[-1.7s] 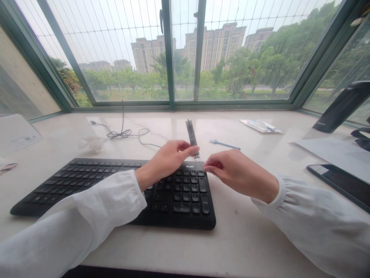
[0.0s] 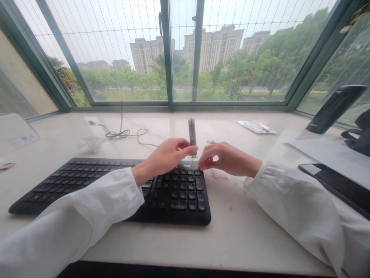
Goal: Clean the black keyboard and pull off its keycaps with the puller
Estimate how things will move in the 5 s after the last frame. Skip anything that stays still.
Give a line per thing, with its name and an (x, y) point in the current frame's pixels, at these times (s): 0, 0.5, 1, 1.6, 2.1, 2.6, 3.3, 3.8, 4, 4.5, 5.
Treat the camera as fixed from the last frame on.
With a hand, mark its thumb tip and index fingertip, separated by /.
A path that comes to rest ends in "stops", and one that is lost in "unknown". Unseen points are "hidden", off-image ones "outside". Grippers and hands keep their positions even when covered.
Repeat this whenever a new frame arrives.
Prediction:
dark grey keycap puller: (193, 139) (192, 138) (191, 138) (194, 139) (202, 140) (203, 144) (201, 145) (202, 144) (199, 144) (200, 140) (200, 140)
left hand: (199, 148)/(193, 155) (198, 149)/(193, 151) (198, 147)/(193, 152) (199, 148)/(194, 151) (206, 156)/(199, 155) (198, 153)/(195, 153) (195, 158)/(177, 168) (197, 162)/(183, 166) (196, 161)/(182, 167) (193, 158)/(181, 167) (192, 157)/(179, 167)
right hand: (200, 169)/(200, 169) (199, 166)/(197, 165) (198, 167)/(199, 166) (201, 172)/(199, 168) (197, 172)/(201, 166) (196, 170)/(196, 163) (196, 174)/(192, 162) (197, 173)/(192, 162) (195, 168)/(192, 162) (195, 160)/(193, 157) (194, 159)/(194, 156)

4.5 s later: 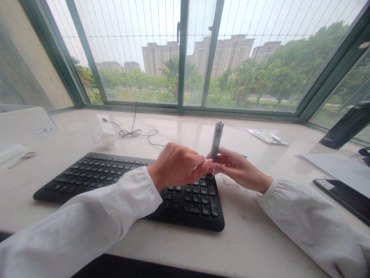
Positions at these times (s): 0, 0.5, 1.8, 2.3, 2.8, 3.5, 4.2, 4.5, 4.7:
left hand: (209, 163)/(195, 170) (208, 162)/(193, 170) (203, 160)/(191, 170) (201, 159)/(189, 168) (203, 159)/(190, 169) (203, 163)/(190, 172) (202, 164)/(190, 173) (201, 167)/(195, 169) (201, 169)/(198, 169)
right hand: (211, 165)/(207, 161) (209, 163)/(207, 161) (210, 169)/(203, 163) (211, 164)/(205, 159) (210, 168)/(203, 162) (206, 160)/(208, 162) (207, 158)/(208, 163) (206, 161)/(208, 160) (208, 163)/(209, 160)

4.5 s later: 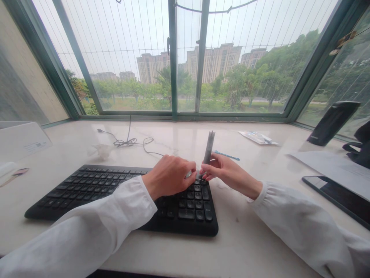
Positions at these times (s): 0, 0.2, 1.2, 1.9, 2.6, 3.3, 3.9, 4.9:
dark grey keycap puller: (208, 154) (209, 153) (208, 156) (211, 154) (215, 160) (214, 156) (215, 155) (215, 158)
right hand: (199, 166)/(201, 165) (200, 168)/(202, 165) (199, 171)/(202, 166) (197, 171)/(203, 169) (202, 168)/(205, 174) stops

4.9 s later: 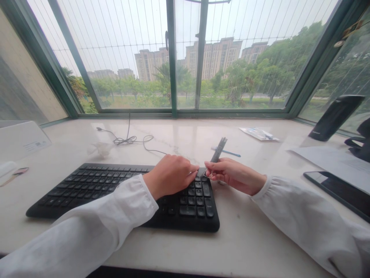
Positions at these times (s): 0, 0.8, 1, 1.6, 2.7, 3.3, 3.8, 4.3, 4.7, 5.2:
left hand: (197, 172)/(191, 176) (197, 172)/(192, 176) (197, 173)/(192, 176) (197, 172)/(191, 175) (197, 171)/(191, 176) (197, 172)/(192, 176) (197, 171)/(190, 176) (200, 175)/(196, 176) (208, 182)/(205, 177) (206, 178)/(209, 179)
right hand: (204, 164)/(206, 173) (203, 165)/(207, 172) (202, 165)/(207, 172) (201, 165)/(206, 172) (199, 163)/(205, 169) (200, 158)/(206, 166) (199, 160)/(206, 168) (203, 154)/(207, 166) (203, 155)/(205, 167) (200, 157)/(207, 168)

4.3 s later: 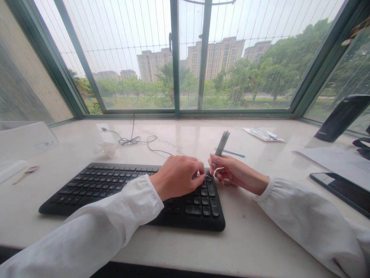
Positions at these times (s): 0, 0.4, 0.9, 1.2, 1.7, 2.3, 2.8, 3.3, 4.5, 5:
dark grey keycap puller: (219, 151) (218, 152) (219, 149) (220, 150) (221, 151) (216, 145) (223, 143) (228, 147) (249, 170) (254, 177)
left hand: (205, 175)/(201, 176) (213, 182)/(210, 177) (211, 179)/(214, 179) (207, 172)/(208, 177) (209, 171)/(209, 176) (206, 166)/(212, 168) (205, 166)/(208, 166) (204, 165)/(206, 163) (198, 172)/(194, 174) (200, 175)/(194, 177)
right hand: (207, 155)/(211, 166) (208, 155)/(210, 167) (204, 157)/(211, 168) (205, 158)/(211, 166) (215, 176)/(209, 168) (212, 168)/(209, 167) (216, 162)/(208, 161) (214, 160)/(204, 160) (219, 180)/(219, 173) (221, 184)/(219, 179)

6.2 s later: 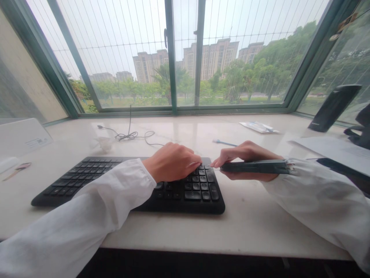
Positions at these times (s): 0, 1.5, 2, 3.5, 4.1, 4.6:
dark grey keycap puller: (252, 167) (255, 164) (248, 160) (253, 174) (253, 181) (256, 167)
right hand: (226, 171)/(218, 170) (224, 170)/(223, 169) (215, 172)/(219, 167) (219, 171)/(221, 174) (217, 170)/(223, 178) (218, 161)/(223, 164)

